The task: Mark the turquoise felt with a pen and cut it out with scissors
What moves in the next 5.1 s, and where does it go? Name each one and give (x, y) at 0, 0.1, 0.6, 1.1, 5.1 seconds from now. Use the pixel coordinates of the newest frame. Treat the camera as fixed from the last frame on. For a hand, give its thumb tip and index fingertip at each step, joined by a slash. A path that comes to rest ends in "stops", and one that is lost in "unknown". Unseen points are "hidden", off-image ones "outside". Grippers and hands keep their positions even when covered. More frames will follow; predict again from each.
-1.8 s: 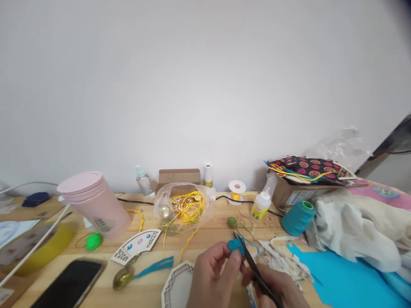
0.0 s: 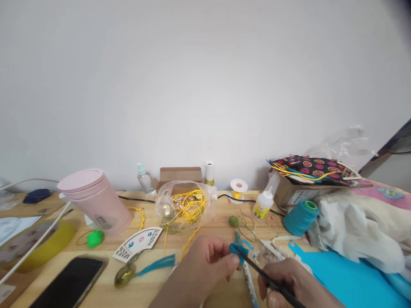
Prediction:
small turquoise felt piece: (239, 251) (239, 250) (237, 243) (239, 246) (242, 253)
black scissors: (260, 271) (260, 271) (254, 265) (254, 266) hidden
left hand: (242, 257)/(242, 272) (242, 255)/(242, 270) (237, 243)/(236, 263) (237, 247)/(236, 264) (243, 246)/(242, 257)
right hand: (261, 301)/(268, 305) (260, 300)/(266, 301) (247, 296)/(248, 294) (252, 293)/(253, 297) unknown

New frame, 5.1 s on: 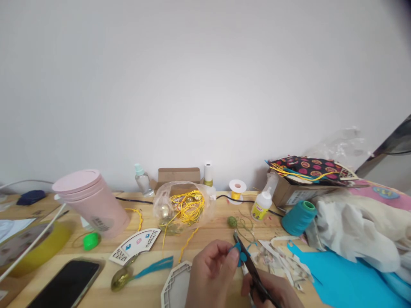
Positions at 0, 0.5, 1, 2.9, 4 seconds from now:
small turquoise felt piece: (241, 254) (243, 256) (242, 259) (238, 259) (245, 265)
black scissors: hidden (252, 267) (254, 267) (256, 275) hidden
left hand: (242, 247)/(241, 258) (242, 250)/(243, 261) (242, 253)/(244, 265) (245, 254)/(245, 257) (248, 265)/(247, 264)

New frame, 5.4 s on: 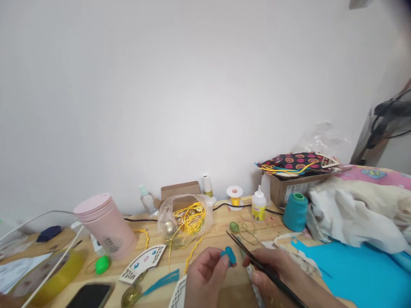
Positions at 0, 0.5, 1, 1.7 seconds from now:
small turquoise felt piece: (229, 255) (235, 264) stops
black scissors: (252, 258) (250, 273) stops
left hand: (231, 253)/(229, 260) (240, 260)/(239, 272) (238, 261)/(237, 273) (239, 261)/(240, 272)
right hand: (247, 273)/(244, 270) (254, 295)/(244, 294) (252, 294)/(244, 296) (250, 295)/(248, 304)

